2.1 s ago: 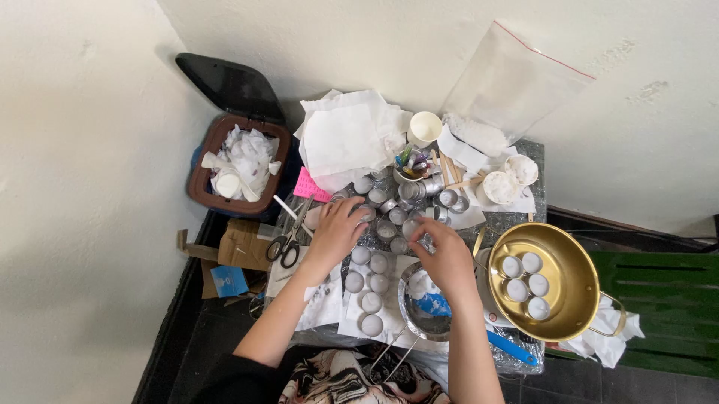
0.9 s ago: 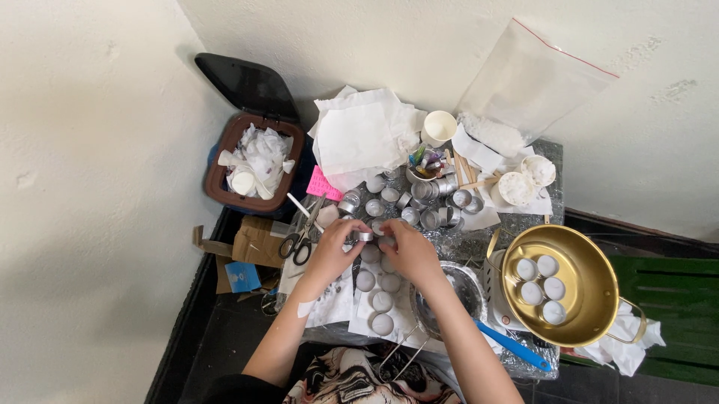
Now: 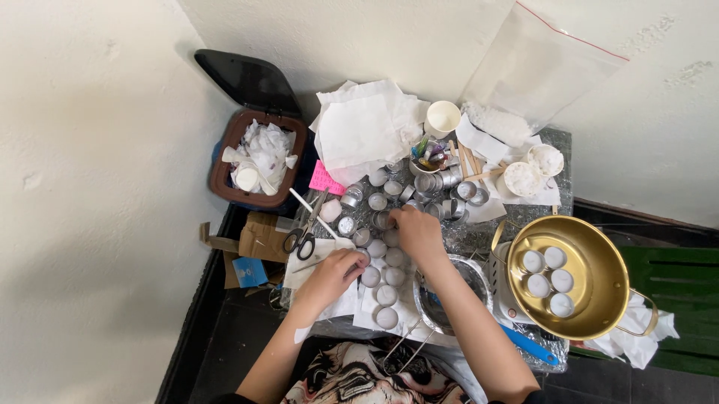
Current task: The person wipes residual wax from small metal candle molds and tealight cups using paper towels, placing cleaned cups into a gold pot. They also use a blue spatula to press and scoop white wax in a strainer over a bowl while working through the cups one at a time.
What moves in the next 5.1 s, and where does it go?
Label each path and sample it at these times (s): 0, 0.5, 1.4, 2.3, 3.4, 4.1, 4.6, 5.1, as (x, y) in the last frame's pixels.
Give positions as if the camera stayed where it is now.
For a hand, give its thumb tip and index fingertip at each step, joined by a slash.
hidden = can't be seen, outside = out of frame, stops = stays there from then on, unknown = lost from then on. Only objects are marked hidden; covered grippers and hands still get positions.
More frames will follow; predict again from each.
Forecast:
left hand: (363, 272)/(362, 262) (369, 252)/(368, 245) (378, 216)/(380, 214) (377, 166)/(378, 168) (368, 196)/(376, 178) (344, 198)/(353, 183) (360, 207)/(358, 184) (357, 205)/(353, 182)
right hand: (400, 224)/(393, 224) (430, 203)/(429, 199) (421, 222)/(416, 215) (415, 228)/(414, 219) (394, 218)/(393, 218) (397, 200)/(399, 196) (394, 199)/(393, 199) (361, 211)/(369, 173)

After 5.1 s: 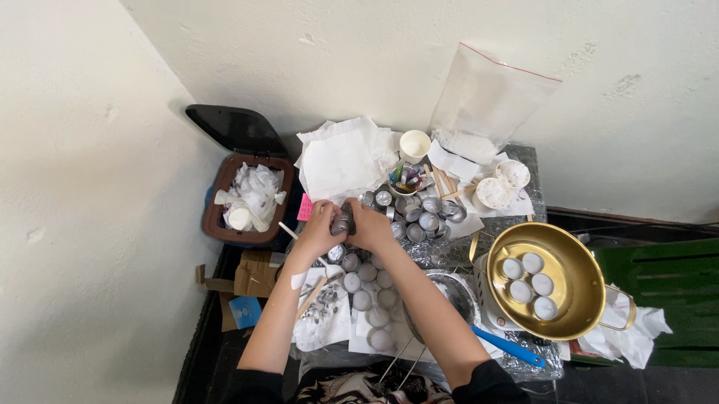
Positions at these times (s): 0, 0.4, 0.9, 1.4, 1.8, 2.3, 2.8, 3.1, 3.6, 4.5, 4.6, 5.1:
pale pink wax piece: hidden hidden hidden (320, 239) (320, 241) (323, 236) (355, 216) stops
metal tealight cup: (335, 252) (335, 252) (335, 252) (335, 252) (335, 252) (335, 252) (335, 252) (332, 251) (347, 227) (347, 261) (346, 261) hidden
stack of metal tealight cups: (340, 222) (343, 224) (403, 204) hidden hidden hidden hidden hidden hidden hidden hidden hidden
left hand: (344, 234)/(338, 212) (344, 235)/(336, 207) (370, 232)/(363, 197) (323, 253)/(321, 226) (322, 252)/(318, 230) (331, 247)/(323, 221) (353, 226)/(358, 202) (327, 260)/(338, 242) (351, 237)/(346, 216) (356, 272)/(351, 254) (355, 272)/(351, 253) (348, 284)/(344, 261)
right hand: (347, 239)/(352, 203) (346, 240)/(348, 209) (401, 217)/(406, 189) (437, 195)/(457, 166) (452, 245)/(460, 222) (475, 272)/(479, 253) (430, 277)/(429, 259) (397, 253)/(387, 245) (386, 249)/(384, 250) (379, 242)/(379, 238) (380, 250)/(382, 241) (392, 254)/(392, 252)

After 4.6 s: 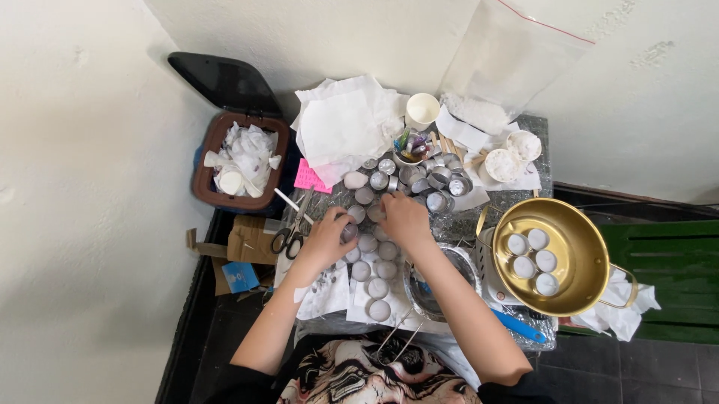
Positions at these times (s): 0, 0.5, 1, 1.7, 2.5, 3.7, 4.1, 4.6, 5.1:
left hand: (356, 242)/(352, 223) (348, 255)/(345, 231) (352, 240)/(350, 236) (369, 293)/(370, 267) (377, 294)/(375, 270) (358, 219)/(357, 208) (345, 235)/(348, 227) (333, 251)/(357, 204) (359, 236)/(362, 210)
right hand: (382, 220)/(386, 211) (395, 225)/(394, 223) (382, 227)/(381, 224) (389, 241)/(391, 242) (390, 236)/(391, 237) (386, 217)/(381, 214) (399, 231)/(386, 200) (364, 244)/(390, 196) (389, 256)/(374, 215)

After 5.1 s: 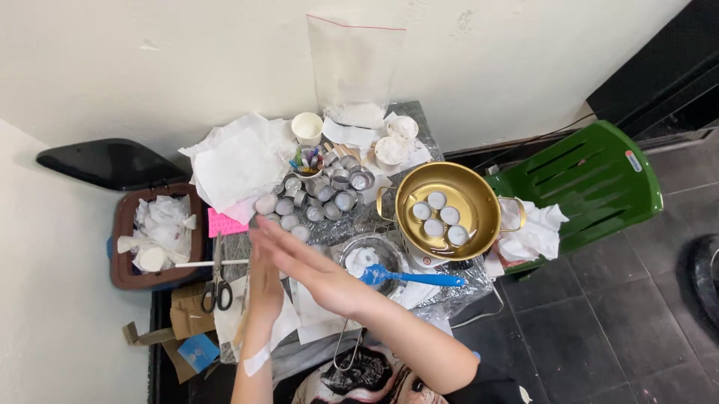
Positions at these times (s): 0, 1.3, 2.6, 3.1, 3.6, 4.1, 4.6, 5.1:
white paper towel: (531, 232) (531, 232) (514, 219) (521, 222) (510, 218) (546, 210) (543, 211) (612, 238)
long pin with pink head: hidden (534, 222) (520, 213) (537, 211) (558, 208) (582, 205) (592, 197) hidden
left hand: (270, 251)/(268, 228) (500, 305)/(508, 271) (524, 302)/(522, 283) (517, 294)/(512, 270) (511, 276)/(509, 258) (546, 243)/(526, 214) (553, 225)/(537, 216) (589, 238)/(602, 239)
right hand: (280, 252)/(265, 225) (541, 288)/(551, 275) (515, 230)/(521, 229) (540, 229)/(542, 229) (532, 228)/(534, 227) (570, 236)/(576, 233) (582, 229)/(588, 226) (571, 274)/(586, 266)

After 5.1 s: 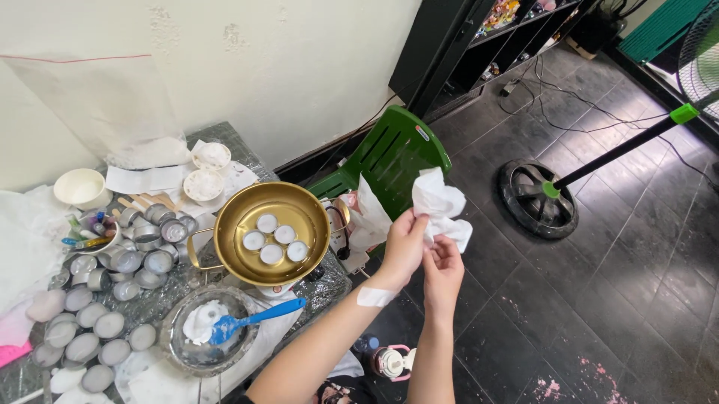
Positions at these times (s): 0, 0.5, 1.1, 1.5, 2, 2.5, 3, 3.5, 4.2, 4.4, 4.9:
white paper towel: (439, 209) (359, 298) outside outside outside outside (280, 395) outside (304, 382) (362, 340) (363, 321)
long pin with pink head: hidden hidden (208, 359) (196, 370) outside outside outside outside stops
metal tealight cup: (143, 337) (143, 337) (143, 337) (143, 337) (143, 337) (143, 337) (143, 337) (143, 337) (143, 337) (143, 337) (155, 355)
left hand: (424, 215)/(434, 211) (324, 357)/(335, 342) outside outside outside outside (52, 371)/(47, 385) outside/(223, 399) (261, 403)/(267, 397) (206, 393)/(214, 378) (162, 350)/(159, 345)
right hand: (424, 248)/(433, 237) (383, 346)/(385, 317) (241, 386)/(230, 384) (228, 398)/(214, 395) outside (279, 358)/(273, 363) (293, 346)/(287, 354) (269, 375)/(270, 331) (315, 348)/(304, 330) (373, 314)/(361, 309) (369, 305)/(365, 283)

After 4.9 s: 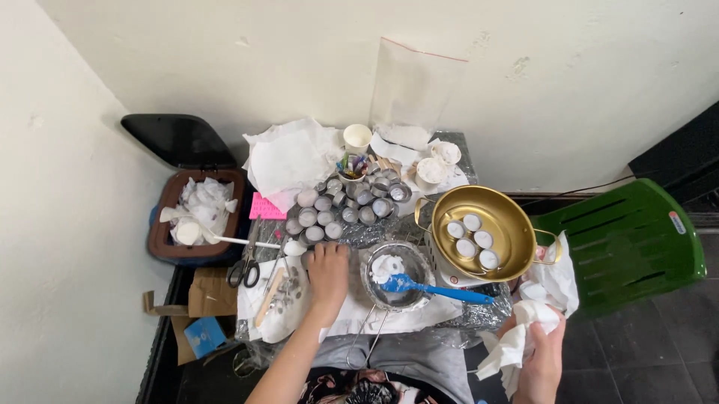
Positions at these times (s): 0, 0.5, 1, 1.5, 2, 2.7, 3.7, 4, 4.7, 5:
white paper towel: (517, 337) (435, 316) (395, 319) (424, 322) (409, 313) (404, 322) (410, 316) (409, 322) (442, 330) (445, 332)
metal tealight cup: (353, 261) (371, 271) (388, 299) (389, 300) (395, 303) (397, 305) (400, 311) (391, 313) (328, 288) (328, 288)
left hand: (343, 256)/(343, 251) (361, 270)/(356, 256) (383, 315)/(382, 292) (376, 305)/(389, 281) (394, 314)/(395, 282) (395, 322)/(401, 293) (405, 330)/(402, 296) (394, 325)/(391, 300) (332, 253)/(329, 240) (331, 247)/(331, 245)
right hand: (537, 324)/(538, 303) (446, 301)/(455, 280) (394, 317)/(399, 288) (428, 304)/(435, 296) (401, 314)/(402, 300) (410, 312)/(406, 290) (410, 314)/(405, 289) (401, 320)/(402, 303) (444, 312)/(440, 302) (450, 313)/(444, 303)

